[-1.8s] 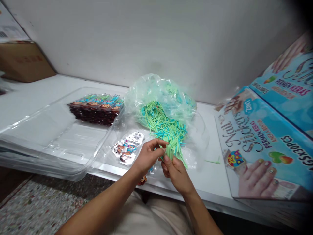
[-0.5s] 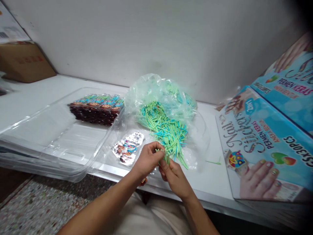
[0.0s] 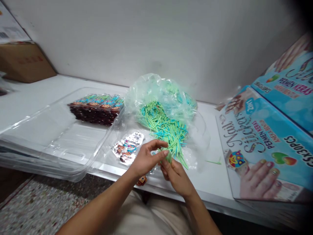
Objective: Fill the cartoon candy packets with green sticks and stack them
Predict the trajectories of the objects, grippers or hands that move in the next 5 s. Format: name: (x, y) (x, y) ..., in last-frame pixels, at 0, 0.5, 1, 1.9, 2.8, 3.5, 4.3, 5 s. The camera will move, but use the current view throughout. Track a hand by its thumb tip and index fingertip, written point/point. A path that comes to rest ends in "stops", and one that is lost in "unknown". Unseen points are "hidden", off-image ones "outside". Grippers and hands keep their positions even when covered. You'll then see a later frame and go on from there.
cartoon candy packet: (146, 176) (153, 164) (151, 177) (151, 160) (152, 160) (153, 160) (150, 161) (154, 158)
left hand: (166, 151)/(166, 147) (151, 160)/(151, 153) (157, 163)/(158, 164) (158, 159)/(159, 163) (158, 160)/(156, 165) (158, 160)/(156, 165) stops

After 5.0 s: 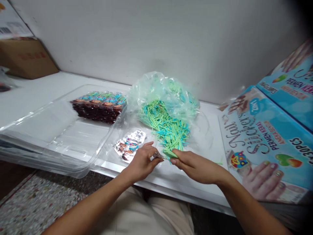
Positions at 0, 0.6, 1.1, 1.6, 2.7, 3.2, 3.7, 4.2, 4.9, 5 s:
cartoon candy packet: (156, 157) (160, 160) (157, 161) (160, 161) (146, 149) (128, 118) (92, 92) (89, 99) hidden hidden
bunch of green sticks: (170, 154) (167, 160) (167, 161) (167, 161) (144, 144) (128, 110) (94, 89) hidden hidden hidden
left hand: (163, 159)/(160, 162) (158, 159)/(160, 162) (161, 161)/(161, 163) (161, 162)/(162, 163) (146, 129)/(155, 128) (126, 113)/(126, 114) (96, 90)/(87, 84) (101, 98)/(99, 96) (117, 79)/(121, 78) (123, 100)/(130, 100)
right hand: (170, 161)/(175, 167) (168, 166)/(173, 169) (167, 167)/(177, 174) (168, 167)/(175, 170) (148, 155)/(143, 157) (148, 147)/(144, 140) (161, 145)/(160, 140) (156, 146)/(153, 144) (144, 133)/(146, 135) (146, 133)/(145, 135)

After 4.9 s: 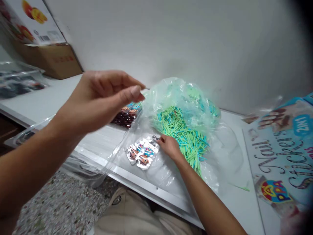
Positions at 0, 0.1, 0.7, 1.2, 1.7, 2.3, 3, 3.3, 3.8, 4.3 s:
cartoon candy packet: (146, 151) (146, 151) (160, 167) (164, 176) (161, 169) (157, 174) (150, 181) stops
bunch of green sticks: hidden hidden hidden (192, 155) (202, 150) (195, 149) (193, 167) (193, 174) (191, 172) (199, 169)
left hand: (144, 91)/(147, 89) (151, 118)/(157, 117) (171, 163)/(169, 167) (176, 172)/(174, 174) (172, 161)/(166, 142) (196, 137)/(198, 134) (179, 151)/(184, 155) (172, 153)/(176, 158) (172, 154)/(175, 160) (190, 168)/(189, 166)
right hand: (157, 141)/(158, 143) (159, 141)/(158, 142) (183, 153)/(177, 151) (190, 155)/(196, 162) (200, 150)/(201, 154) (193, 154)/(191, 157) unknown

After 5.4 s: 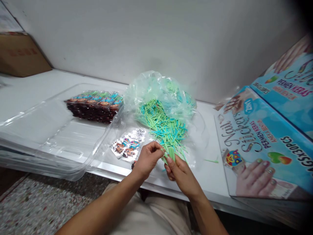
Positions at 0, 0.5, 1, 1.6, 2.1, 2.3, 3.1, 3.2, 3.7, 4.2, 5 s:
cartoon candy packet: (134, 166) (134, 166) (134, 166) (134, 166) (134, 166) (134, 166) (134, 166) (134, 166) (134, 166) (149, 160) (155, 159)
bunch of green sticks: (170, 154) (170, 157) (170, 156) (169, 158) (169, 160) (169, 159) (171, 158) (171, 159) (161, 152) (156, 139) (172, 138)
left hand: (164, 152)/(163, 153) (168, 154)/(166, 154) (171, 154)/(170, 154) (168, 156)/(172, 155) (172, 156)/(170, 157) (170, 157)/(169, 158) (174, 146)/(175, 149) (176, 138)/(175, 136) (147, 126)/(155, 126) (153, 147)/(150, 137) (159, 140)/(156, 141)
right hand: (167, 157)/(166, 163) (166, 159)/(166, 165) (167, 159)/(164, 162) (166, 161)/(166, 168) (166, 161)/(165, 170) (165, 162)/(164, 170) (167, 162)/(169, 170) (170, 162)/(172, 170) (160, 157)/(161, 161) (157, 144)/(158, 148) (165, 140)/(161, 144)

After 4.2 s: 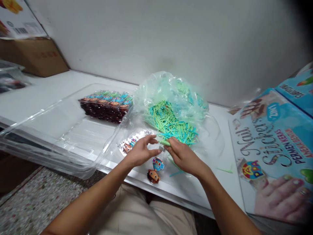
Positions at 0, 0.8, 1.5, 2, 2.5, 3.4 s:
cartoon candy packet: (157, 164) (164, 164) (155, 170) (153, 169) (155, 158) (157, 164)
bunch of green sticks: (165, 143) (184, 143) (179, 150) (175, 153) (168, 158) (160, 153)
left hand: (162, 151)/(158, 140) (168, 145)/(165, 145) (171, 158)/(167, 161) (168, 159)/(166, 162) (165, 158)/(163, 164) (170, 154)/(171, 151)
right hand: (166, 148)/(166, 152) (175, 145)/(171, 148) (176, 155)/(175, 158) (175, 159)/(175, 162) (173, 165)/(176, 169) (157, 156)/(159, 133)

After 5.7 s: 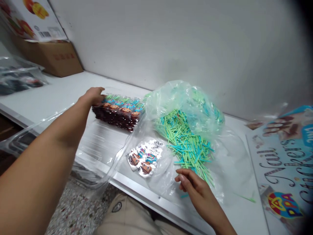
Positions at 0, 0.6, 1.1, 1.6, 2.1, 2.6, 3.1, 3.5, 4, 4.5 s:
cartoon candy packet: (151, 158) (151, 158) (151, 158) (151, 158) (153, 155) (163, 172) (164, 182) (163, 183) (162, 173) (166, 186)
bunch of green sticks: hidden hidden hidden hidden hidden hidden (191, 178) (209, 178) (203, 175) (212, 173)
left hand: (108, 97)/(103, 91) (112, 97)/(108, 90) (132, 81)/(133, 80) (154, 213)/(169, 211) (161, 195)/(167, 194) (175, 171)/(172, 174) (177, 178)/(174, 180) (174, 176)/(172, 178) (174, 166)/(171, 159) (183, 157)/(181, 151)

